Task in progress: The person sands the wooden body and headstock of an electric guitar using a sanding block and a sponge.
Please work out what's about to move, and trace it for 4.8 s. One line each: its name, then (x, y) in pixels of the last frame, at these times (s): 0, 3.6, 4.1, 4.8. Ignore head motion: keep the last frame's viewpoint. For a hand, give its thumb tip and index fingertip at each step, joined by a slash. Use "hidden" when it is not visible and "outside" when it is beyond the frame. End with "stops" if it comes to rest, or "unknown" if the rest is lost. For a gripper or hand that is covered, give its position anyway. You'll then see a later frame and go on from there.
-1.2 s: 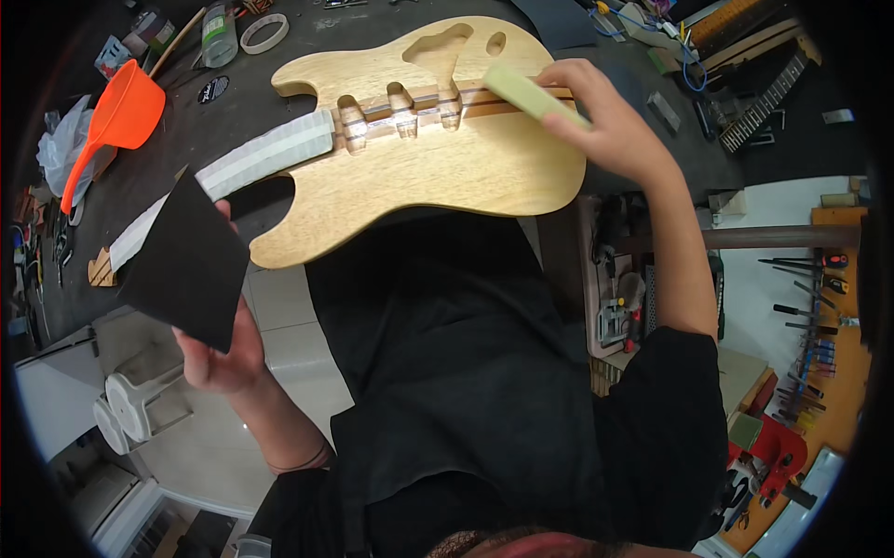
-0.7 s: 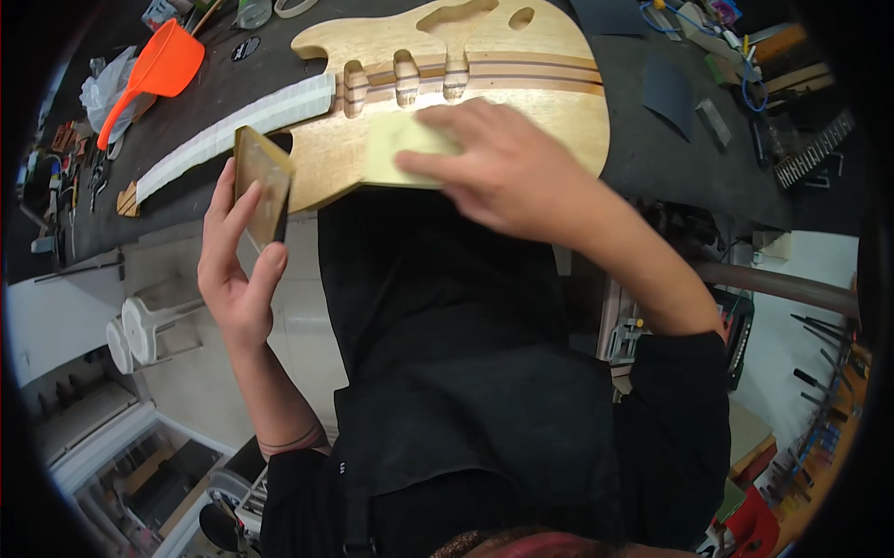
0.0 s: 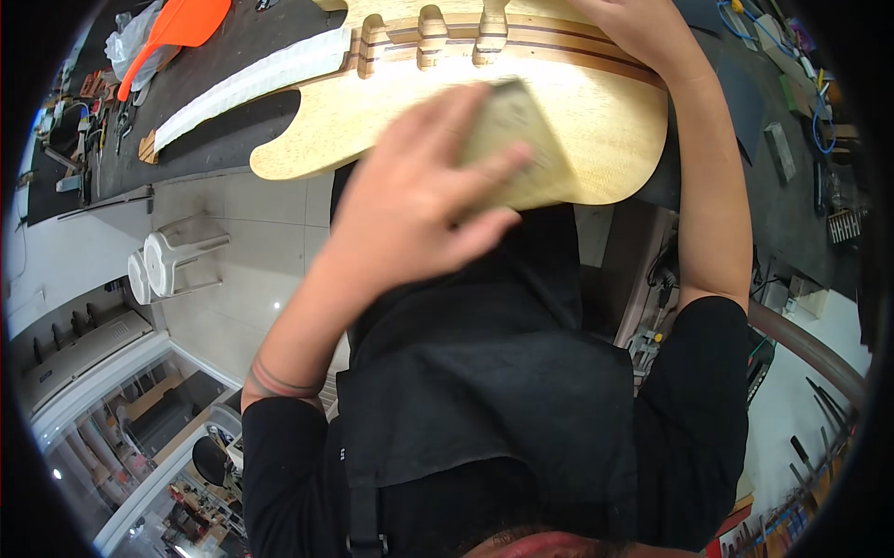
sanding block with dark sandpaper: (517, 146) (360, 130) (499, 124) (269, 141)
left hand: (494, 210)/(522, 149) (410, 149)/(386, 112) (493, 166)/(473, 119) (265, 189)/(253, 150)

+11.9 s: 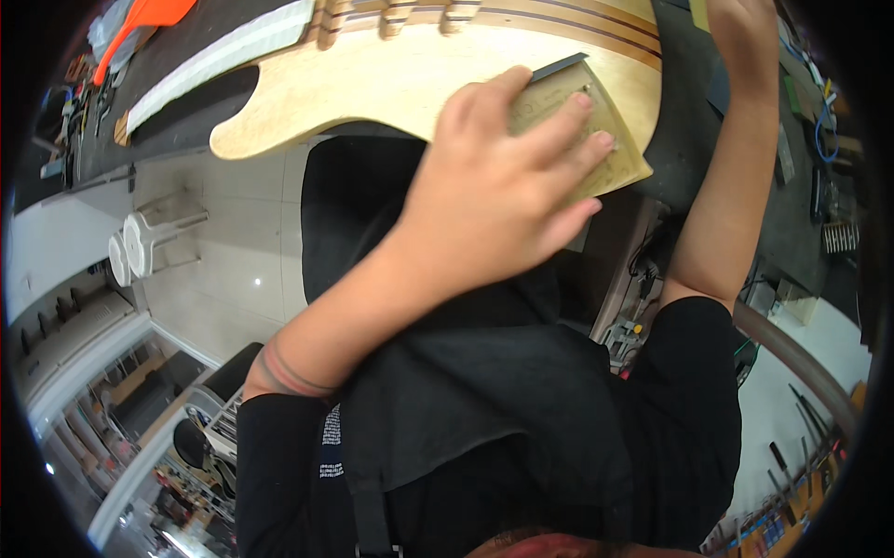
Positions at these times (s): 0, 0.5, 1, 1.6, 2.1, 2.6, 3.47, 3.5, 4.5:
sanding block with dark sandpaper: (580, 128) (423, 87) (271, 131) (155, 200) (171, 200) (198, 168) (143, 182) (150, 177) (165, 107)
pale yellow sponge: hidden hidden (662, 34) (209, 131) outside (230, 84) (295, 30) outside outside
wooden electric guitar with taped neck: (335, 25) (335, 25) (335, 25) (335, 25) (335, 25) (335, 25) (335, 25) (335, 25) outside
left hand: (570, 197)/(602, 145) (424, 132)/(420, 78) (285, 142)/(269, 102) (116, 242)/(139, 164) (138, 246)/(160, 161) (188, 215)/(176, 123) (136, 207)/(136, 139) (126, 218)/(144, 134) (138, 142)/(160, 83)

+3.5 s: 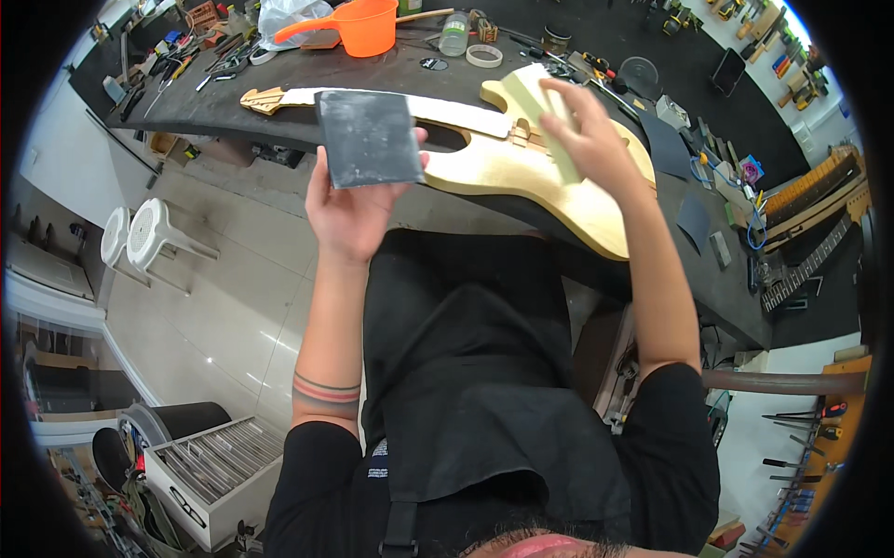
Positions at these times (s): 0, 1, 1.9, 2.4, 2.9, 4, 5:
sanding block with dark sandpaper: (370, 138) (333, 112) (322, 139) (303, 88) (274, 152) (294, 140) (321, 107)
wooden electric guitar with taped neck: (517, 131) (509, 132) (485, 121) stops
dark sandpaper sheet with yellow back: (694, 220) (694, 220) (694, 220) (694, 220) (694, 220) (691, 159) (623, 80)
left hand: (339, 144)/(372, 109) (297, 117)/(338, 91) (275, 153)/(323, 108) (286, 79)/(293, 68) (249, 171)/(272, 123) (264, 146)/(284, 114) (288, 102)/(320, 85)
right hand: (542, 114)/(541, 88) (683, 194)/(665, 182) (560, 330)/(554, 326) (542, 319)/(543, 319) (563, 319)/(567, 316) (686, 197)/(700, 180) (628, 205)/(634, 211)

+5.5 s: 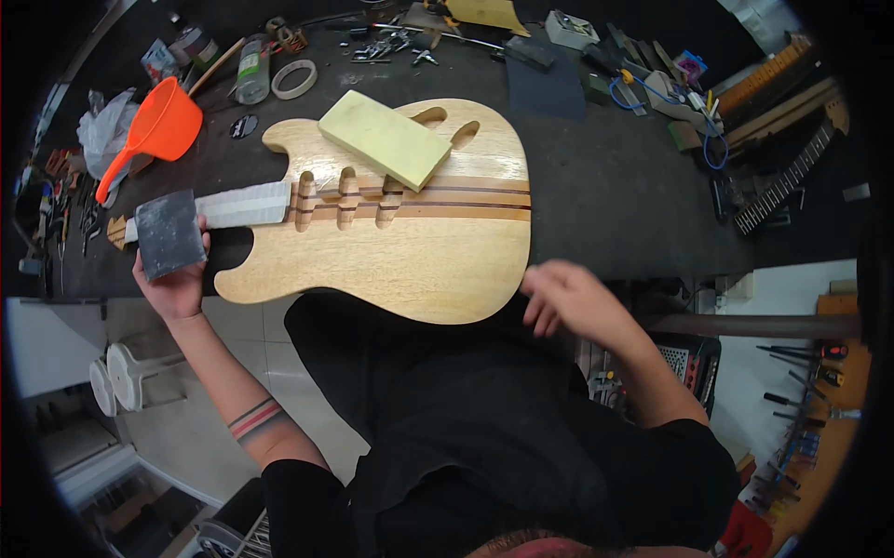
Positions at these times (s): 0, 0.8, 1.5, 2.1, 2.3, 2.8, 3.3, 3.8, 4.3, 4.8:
sanding block with dark sandpaper: (170, 234) (317, 234) (441, 263) (272, 338) (215, 350) (178, 337) (188, 340) (189, 312) (232, 263) (248, 199)
pale yellow sponge: (384, 139) (384, 139) (384, 139) (638, 185) (497, 95) (240, 226) (265, 212) (236, 145) (412, 103) (403, 117)
wooden electric guitar with taped neck: (307, 201) (524, 202) (618, 216) (559, 213) stops
left hand: (137, 252)/(162, 208) (253, 239)/(319, 188) (401, 267)/(447, 215) (229, 377)/(263, 279) (191, 391)/(196, 310) (160, 378)/(163, 308) (174, 380)/(174, 312) (160, 358)/(169, 287) (192, 298)/(222, 222) (268, 252)/(236, 191)
right hand: (523, 274)/(520, 289) (657, 296)/(636, 292) (703, 282)/(694, 287) (646, 179)/(642, 137) (570, 107)/(543, 63) (243, 224)/(210, 235) (299, 183)/(266, 211) (262, 140)/(228, 136) (395, 75)/(394, 100) (262, 247)/(239, 139)

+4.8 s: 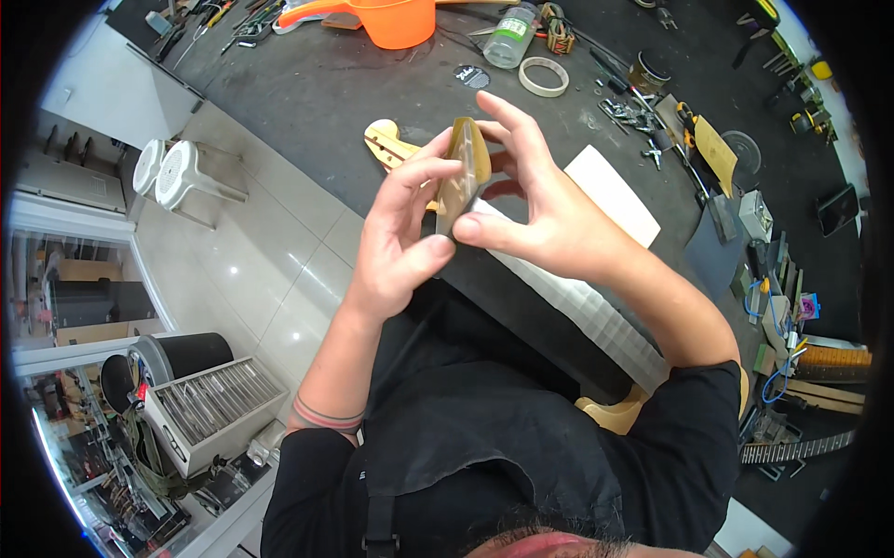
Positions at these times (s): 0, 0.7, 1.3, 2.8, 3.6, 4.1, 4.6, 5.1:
sanding block with dark sandpaper: (462, 173) (382, 155) (422, 183) (428, 166) (422, 162) (386, 135) (386, 136) (424, 148)
wooden electric guitar with taped neck: (643, 363) (643, 363) (643, 381) (643, 373) (657, 367) (662, 379) stops
left hand: (451, 243)/(453, 152) (404, 190)/(402, 139) (428, 211)/(429, 167) (440, 193)/(437, 152) (437, 197)/(427, 153) (405, 173)/(395, 131) (397, 165)/(385, 123) (438, 181)/(423, 142)
right hand: (450, 235)/(482, 101) (448, 205)/(477, 155) (487, 272)/(482, 207) (502, 279)/(491, 207) (504, 269)/(501, 207) (507, 272)/(502, 214) stops

